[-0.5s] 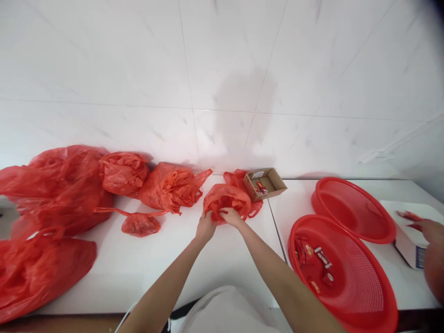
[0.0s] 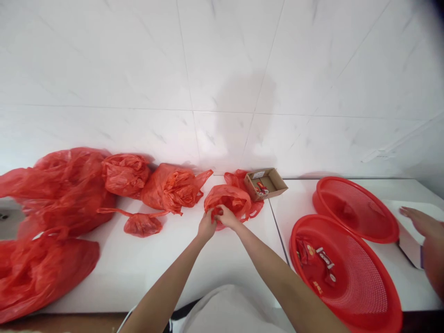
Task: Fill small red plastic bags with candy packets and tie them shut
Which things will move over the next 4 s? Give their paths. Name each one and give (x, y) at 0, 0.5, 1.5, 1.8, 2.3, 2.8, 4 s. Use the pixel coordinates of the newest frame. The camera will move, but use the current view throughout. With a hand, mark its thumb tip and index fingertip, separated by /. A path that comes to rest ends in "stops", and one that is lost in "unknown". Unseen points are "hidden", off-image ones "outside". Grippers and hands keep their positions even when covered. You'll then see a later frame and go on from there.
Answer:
small red plastic bag: hidden (234, 188) (243, 263) (233, 259) (224, 251) (226, 248) (238, 249)
round red plastic colander basket: (344, 275) (344, 275) (344, 275) (344, 275) (344, 275) (344, 275) (309, 246)
left hand: (216, 220)/(214, 208) (217, 215)/(212, 202) (218, 248)/(215, 253) (219, 248)/(218, 253) (186, 233)/(191, 239) (197, 246)/(204, 241) (206, 264)/(215, 251)
right hand: (215, 211)/(216, 208) (243, 188)/(241, 185) (281, 229)/(281, 229) (256, 243)/(252, 241) (252, 259)/(242, 237) (255, 274)/(246, 243) (275, 233)/(284, 226)

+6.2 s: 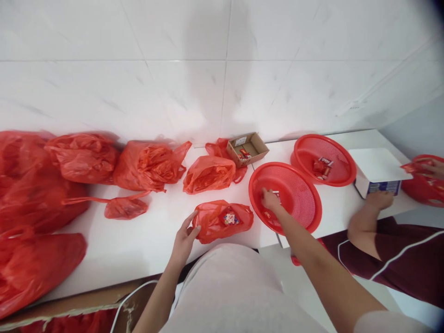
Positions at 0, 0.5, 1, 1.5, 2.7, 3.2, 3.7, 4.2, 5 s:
small red plastic bag: (222, 220) (222, 220) (217, 222) (219, 225) (213, 233) (207, 205) (205, 221) (201, 210) (193, 240)
left hand: (200, 225)/(197, 212) (199, 223)/(195, 211) (200, 226)/(196, 212) (199, 232)/(194, 219) (189, 251)/(187, 254) (158, 213)/(159, 214) (154, 222)/(156, 224) (185, 224)/(183, 201) (196, 220)/(206, 227)
right hand: (262, 198)/(263, 192) (269, 196)/(269, 191) (234, 213)/(229, 206) (262, 213)/(268, 208) (238, 221)/(235, 215) (252, 181)/(252, 179) (236, 185)/(231, 178) (221, 200)/(215, 198) (209, 238)/(208, 236)

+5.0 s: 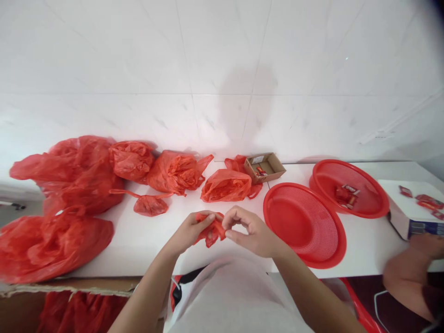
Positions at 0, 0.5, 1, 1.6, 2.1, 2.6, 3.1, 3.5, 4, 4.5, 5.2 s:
small red plastic bag: (212, 229) (224, 236) (216, 221) (208, 225) (204, 244) (148, 235) (151, 213) (151, 225) (192, 244) (206, 247) (210, 240)
left hand: (216, 214)/(223, 224) (208, 216)/(217, 212) (205, 217)/(211, 221) (195, 230)/(200, 238) (201, 230)/(202, 231) (155, 220)/(150, 225) (140, 207)/(139, 202) (147, 238)/(145, 226) (192, 228)/(197, 231) (207, 237)/(211, 234) (183, 269)/(183, 272)
right hand: (226, 229)/(226, 226) (217, 214)/(209, 212) (236, 199)/(240, 209) (239, 200)/(243, 211) (231, 208)/(234, 215) (232, 223)/(237, 231) (238, 226)/(243, 234) (231, 229)/(236, 236) (205, 231)/(205, 227) (217, 228)/(219, 238) (216, 229)/(218, 237)

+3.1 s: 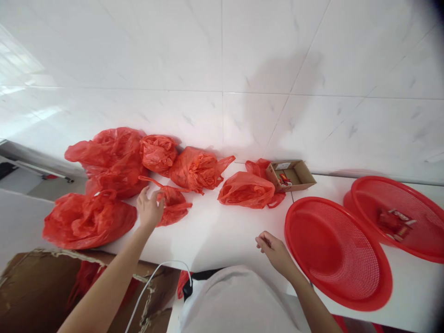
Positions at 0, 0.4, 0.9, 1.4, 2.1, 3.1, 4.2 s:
small red plastic bag: (171, 207) (169, 218) (206, 247) (220, 254) (222, 250) (217, 257) (209, 270)
left hand: (163, 200)/(162, 194) (165, 230)/(164, 218) (210, 231)/(213, 234) (224, 243)/(227, 240) (195, 269)/(196, 271) (188, 311)/(195, 292) unknown
right hand: (258, 239)/(262, 248) (250, 240)/(254, 248) (223, 237)/(223, 232) (234, 236)/(235, 246) (233, 236)/(235, 245) (231, 242)/(233, 252) (224, 246)/(227, 255)

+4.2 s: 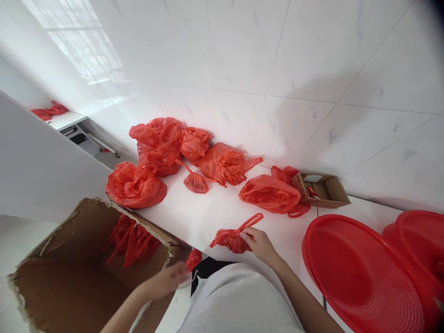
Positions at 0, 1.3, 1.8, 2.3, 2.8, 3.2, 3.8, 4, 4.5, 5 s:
small red plastic bag: (232, 240) (197, 183) (188, 192) (189, 188) (191, 184) stops
round red plastic colander basket: (425, 248) (425, 248) (425, 248) (425, 248) (425, 248) (425, 248) (391, 291) (375, 269) stops

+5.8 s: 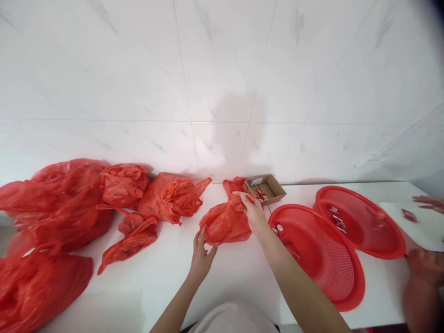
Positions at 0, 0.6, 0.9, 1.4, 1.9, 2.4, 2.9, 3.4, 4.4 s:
small red plastic bag: (234, 211) (229, 238) (228, 278) (252, 260) (248, 304) (234, 281) (235, 282) (244, 282) (234, 268)
left hand: (215, 243)/(204, 227) (201, 248)/(208, 243) (213, 278)/(209, 282) (178, 258)/(174, 259) (233, 312)/(233, 307) (200, 278)/(204, 270) (201, 261)/(204, 259) (214, 262)/(216, 262) (201, 260)/(207, 252)
right hand: (245, 192)/(237, 191) (268, 205)/(260, 210) (273, 211)/(264, 216) (297, 216)/(282, 218) (240, 330)/(224, 317) (259, 310)/(262, 319) (267, 296)/(254, 272) (284, 254)/(283, 245) (238, 267)/(240, 267)

